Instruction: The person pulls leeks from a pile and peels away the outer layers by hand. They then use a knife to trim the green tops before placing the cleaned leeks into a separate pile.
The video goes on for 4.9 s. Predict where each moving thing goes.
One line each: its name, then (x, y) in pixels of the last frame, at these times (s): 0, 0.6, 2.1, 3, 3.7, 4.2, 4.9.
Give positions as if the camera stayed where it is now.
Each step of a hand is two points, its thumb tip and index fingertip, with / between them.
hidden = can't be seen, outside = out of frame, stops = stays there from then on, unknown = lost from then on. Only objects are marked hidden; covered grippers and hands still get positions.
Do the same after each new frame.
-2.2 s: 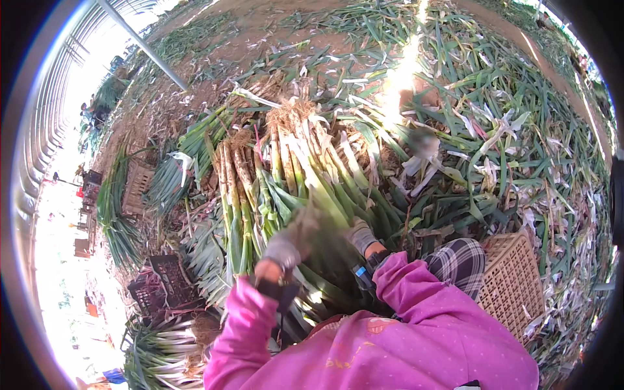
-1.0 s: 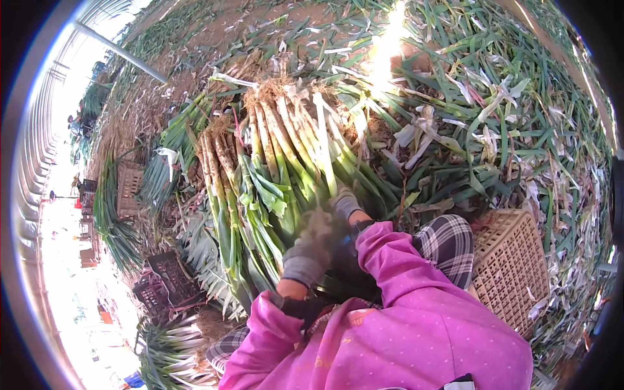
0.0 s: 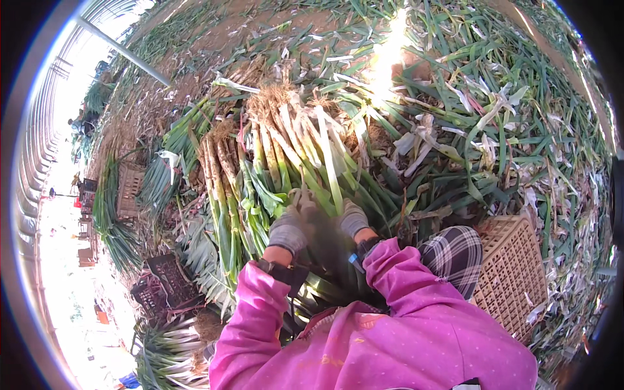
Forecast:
first bunch of peeled leeks: (335, 193) (344, 194) (409, 167) (359, 169) (351, 182) (331, 198) (360, 192)
left hand: (310, 225)/(302, 211) (303, 200)/(298, 182) (307, 249)/(299, 221) (340, 224)/(345, 210) (333, 226)/(317, 205) (307, 187)/(291, 175) (310, 191)/(307, 173)
right hand: (332, 217)/(342, 203) (336, 216)/(348, 203) (397, 169)/(399, 169) (351, 174)/(354, 175) (340, 191)/(344, 190) (326, 207)/(329, 201) (343, 205)/(344, 202)

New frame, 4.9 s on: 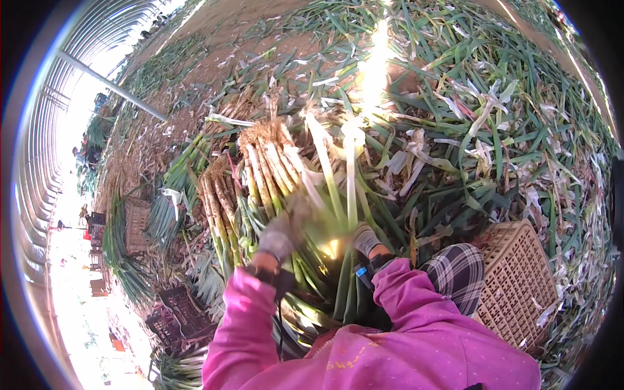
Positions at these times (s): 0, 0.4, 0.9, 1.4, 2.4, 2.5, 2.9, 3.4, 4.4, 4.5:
first bunch of peeled leeks: (348, 219) (343, 215) (350, 239) (343, 241) (367, 210) (369, 215) (348, 216) (330, 217) (353, 235) (355, 236)
left hand: (294, 230)/(290, 212) (308, 276)/(294, 250) (297, 224)/(302, 213) (292, 233)/(293, 217) (318, 284)/(316, 264) (330, 282)/(329, 265) (318, 265)/(309, 248) (297, 229)/(280, 222) (301, 235)/(293, 220) (307, 245)/(299, 228)
right hand: (333, 235)/(335, 231) (336, 235)/(340, 232) (335, 255)/(342, 252) (338, 257)/(340, 253) (370, 220)/(370, 219) (364, 225)/(364, 226) (339, 226)/(340, 226) (324, 232)/(328, 225) (352, 249)/(351, 251) (355, 248)/(354, 250)

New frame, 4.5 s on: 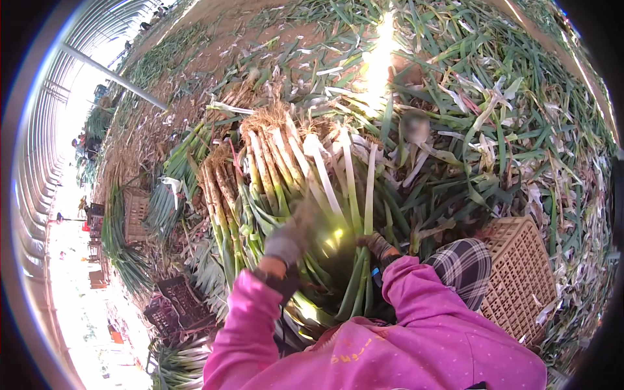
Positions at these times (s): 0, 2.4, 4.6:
first bunch of peeled leeks: (357, 226) (293, 219) (218, 287)
small knife: hidden (311, 309) (284, 356)
left hand: (309, 235)/(300, 217) (254, 211)/(253, 185) (230, 269)/(223, 252)
right hand: (356, 239)/(355, 241) (310, 289)/(318, 249) (385, 258)/(357, 156)

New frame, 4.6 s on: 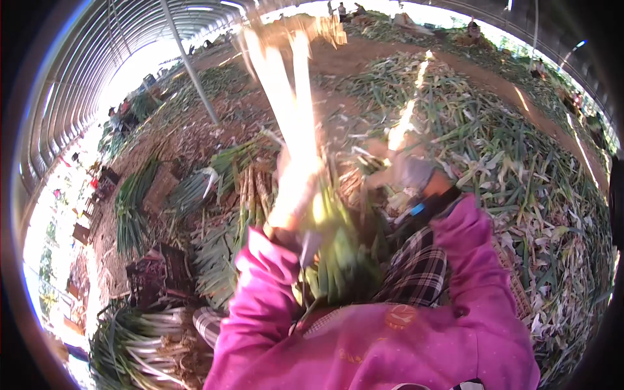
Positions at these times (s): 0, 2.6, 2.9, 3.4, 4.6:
small knife: (309, 248) hidden hidden (292, 225) (283, 250)
left hand: (325, 153)/(325, 146) (364, 276)/(362, 276) (347, 264)/(341, 255) (296, 255)/(294, 250) (290, 270)/(281, 261)
right hand: (393, 182)/(387, 137) (401, 198)/(401, 191) (356, 207)/(350, 214) (297, 280)/(293, 269) (329, 241)/(328, 236)

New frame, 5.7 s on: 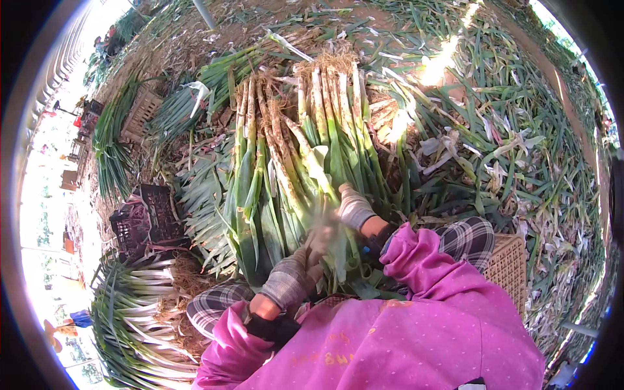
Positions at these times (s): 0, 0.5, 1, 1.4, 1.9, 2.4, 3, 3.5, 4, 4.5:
second bunch of peeled leeks: (327, 187) (334, 197) (347, 206) (345, 213) (355, 218) (420, 200) (330, 215) (325, 208) (318, 210) (338, 214)
left hand: (317, 262)/(308, 251) (306, 176)/(295, 178) (320, 248)/(314, 241) (321, 236)/(312, 228) (313, 170)/(304, 171) (285, 245)/(277, 231) (304, 300)/(291, 290) (283, 222)/(277, 212) (271, 167)/(272, 163) (293, 271)/(287, 255)
right hand: (331, 209)/(341, 186) (351, 236)/(356, 217) (354, 233)/(354, 224) (353, 244)/(353, 226) (363, 248)/(361, 231) (418, 228)/(404, 206) (325, 239)/(327, 230) (322, 234)/(331, 225) (320, 245)/(331, 230) (340, 229)/(337, 216)

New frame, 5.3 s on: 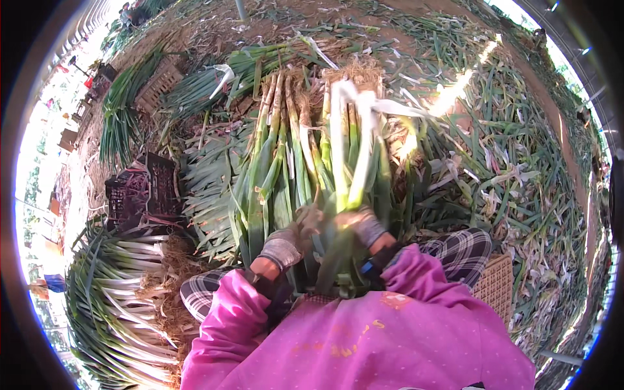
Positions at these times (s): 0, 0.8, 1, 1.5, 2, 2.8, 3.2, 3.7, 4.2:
second bunch of peeled leeks: (348, 195) (389, 211) (395, 213) (411, 214) (432, 210) (319, 197) (326, 200) (369, 210) (371, 211)
small knife: hidden hidden hidden hidden (313, 197) (293, 171) (296, 175) (349, 170) hidden
left hand: (307, 242)/(296, 234) (326, 249)/(311, 243) (326, 249)/(313, 240) (330, 262)/(319, 253) (315, 234)/(304, 225) (299, 193)/(285, 191) (301, 210)/(285, 204) (348, 200)/(334, 195) (355, 161)/(348, 154)
right hand: (338, 215)/(335, 211) (378, 235)/(383, 232) (383, 235)/(385, 232) (395, 234)/(394, 228) (415, 220)/(420, 221) (313, 223)/(315, 221) (322, 220)/(319, 217) (371, 228)/(365, 227) (375, 229)/(363, 230)

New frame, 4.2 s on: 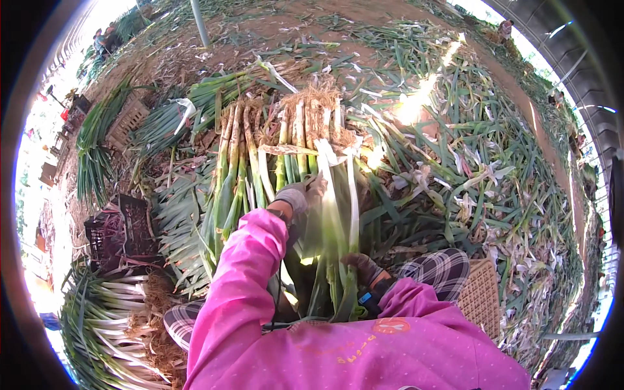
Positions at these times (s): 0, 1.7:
left hand: (322, 190)/(315, 182) (280, 210)/(270, 202)
right hand: (346, 257)/(335, 258) (346, 282)/(321, 279)

